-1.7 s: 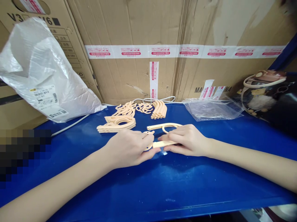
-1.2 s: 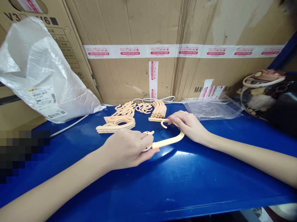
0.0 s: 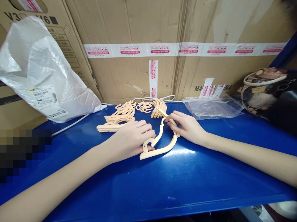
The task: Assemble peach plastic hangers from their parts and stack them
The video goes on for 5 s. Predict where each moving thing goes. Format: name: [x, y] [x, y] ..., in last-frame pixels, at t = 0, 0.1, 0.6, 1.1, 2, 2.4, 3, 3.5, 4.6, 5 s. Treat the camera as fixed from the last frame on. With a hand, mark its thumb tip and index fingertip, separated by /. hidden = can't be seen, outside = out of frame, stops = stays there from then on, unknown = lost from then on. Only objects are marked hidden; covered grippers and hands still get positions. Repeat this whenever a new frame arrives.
peach folding hanger: [166, 139] [167, 141] [165, 140] [163, 146] [175, 159] [175, 157] [149, 141] [148, 136] [158, 134] [159, 134]
small peach hanger clip piece: [159, 135] [159, 135] hidden hidden [155, 130] [158, 124] [180, 122] [172, 136] [169, 130] [171, 132]
left hand: [155, 146]/[151, 142] [153, 142]/[151, 144] [155, 154]/[156, 151] [159, 168]/[161, 142] [155, 158]/[166, 161] [160, 160]/[165, 160] [152, 134]/[152, 133] [145, 129]/[149, 132] [161, 136]/[159, 140] [160, 139]/[163, 139]
right hand: [170, 124]/[166, 123] [171, 124]/[167, 123] [169, 125]/[166, 124] [168, 133]/[164, 135] [154, 131]/[151, 130] [167, 114]/[167, 115] [174, 115]/[172, 119] [168, 140]/[166, 139] [168, 132]/[173, 137] [168, 135]/[173, 138]

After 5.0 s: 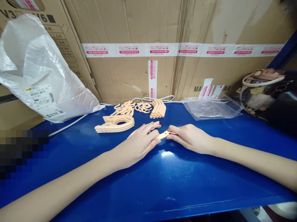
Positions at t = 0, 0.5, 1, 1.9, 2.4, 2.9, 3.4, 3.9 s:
peach folding hanger: [158, 134] [157, 134] [158, 135] [159, 137] [150, 147] [154, 150] [157, 147] [166, 148]
small peach hanger clip piece: [170, 133] [170, 132] [170, 134] [174, 141] [177, 146] [165, 151] [167, 145] [168, 139]
left hand: [159, 140]/[162, 140] [159, 139]/[164, 136] [160, 140]/[165, 136] [160, 143]/[163, 145] [153, 139]/[156, 132] [152, 137]/[155, 132] [150, 137]/[157, 137] [151, 148]/[160, 136]
right hand: [167, 136]/[172, 139] [167, 135]/[172, 137] [168, 137]/[173, 137] [168, 140]/[174, 139] [179, 153]/[177, 153] [174, 168]/[173, 162] [178, 142]/[167, 147] [172, 136]/[169, 137]

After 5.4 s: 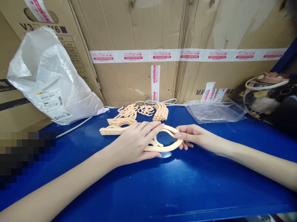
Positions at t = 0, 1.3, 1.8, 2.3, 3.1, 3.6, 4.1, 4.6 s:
peach folding hanger: [163, 139] [121, 123] [121, 123] [121, 122] stops
left hand: [162, 157]/[164, 127] [119, 128]/[124, 115] [121, 129]/[124, 115] [121, 129]/[125, 115] [115, 118]/[117, 109] [108, 121]/[110, 117] [110, 121]/[110, 120] [110, 120]/[109, 121]
right hand: [173, 135]/[176, 142] [174, 143]/[166, 131] stops

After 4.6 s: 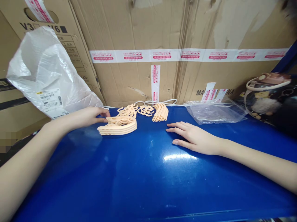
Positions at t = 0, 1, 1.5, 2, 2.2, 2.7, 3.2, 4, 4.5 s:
curved peach hanger arm: hidden hidden hidden hidden [161, 111] [162, 111] [170, 111] [164, 143] [164, 143]
curved peach hanger arm: hidden hidden hidden hidden [164, 112] [165, 112] [172, 113] [166, 147] [166, 147]
left hand: [110, 120]/[108, 122] [105, 110]/[109, 110] [149, 133]/[153, 124] [158, 150]/[163, 138] [158, 150]/[163, 138] [157, 150]/[163, 139] [157, 144]/[162, 126] [158, 133]/[155, 127] [159, 100]/[157, 109]
right hand: [174, 143]/[165, 132] [173, 143]/[166, 132] [173, 140]/[166, 131] [162, 105]/[167, 108] [158, 108]/[165, 111] [160, 108]/[166, 112] [165, 110]/[166, 105] [166, 121]/[168, 119] [163, 118]/[162, 110]

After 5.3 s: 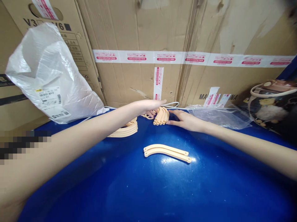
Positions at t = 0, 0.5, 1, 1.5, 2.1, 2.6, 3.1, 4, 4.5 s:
peach hanger hook: hidden hidden hidden [152, 133] [149, 138] stops
small peach hanger clip pieces: hidden hidden hidden hidden hidden hidden [130, 112] [163, 121] [166, 113]
left hand: [166, 102]/[164, 108] [143, 108]/[138, 111] [150, 110]/[145, 109] [149, 129]/[141, 137] [143, 113]/[134, 120] [135, 109]/[131, 109] [136, 106]/[133, 107] [177, 109]/[165, 115] [168, 117]/[165, 123]
right hand: [167, 123]/[164, 112] [175, 136]/[171, 134] [174, 137]/[171, 136] [172, 165]/[167, 155] [170, 164]/[167, 153] [171, 163]/[167, 153] [171, 161]/[167, 153] [172, 109]/[166, 101] [175, 110]/[172, 108]

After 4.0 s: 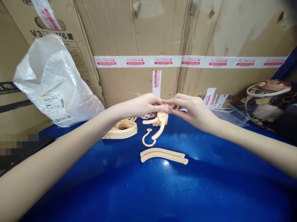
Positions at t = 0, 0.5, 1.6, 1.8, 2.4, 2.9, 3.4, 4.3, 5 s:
curved peach hanger arm: [164, 155] [164, 155] [164, 155] [164, 155] [164, 155] [164, 155] [164, 155] [164, 156] [154, 156]
peach hanger hook: [148, 139] [148, 139] [148, 139] [148, 139] [148, 139] [148, 139] [148, 139] [169, 124] [169, 129]
small peach hanger clip pieces: [160, 122] [163, 114] [164, 127] [166, 134] [168, 134] [166, 134] [159, 135] stops
left hand: [173, 110]/[163, 116] [165, 118]/[163, 124] [159, 127]/[158, 131] [159, 133]/[161, 134] [158, 135]/[162, 136] [147, 143]/[146, 146] [146, 141]/[147, 140] [153, 160]/[146, 159] [151, 134]/[151, 138]
right hand: [169, 111]/[163, 103] [172, 111]/[169, 109] [168, 125]/[167, 124] [170, 131]/[169, 131] [172, 130]/[171, 132] [177, 133]/[178, 132] [162, 133]/[157, 128] [164, 132]/[169, 136] [166, 131]/[164, 136]

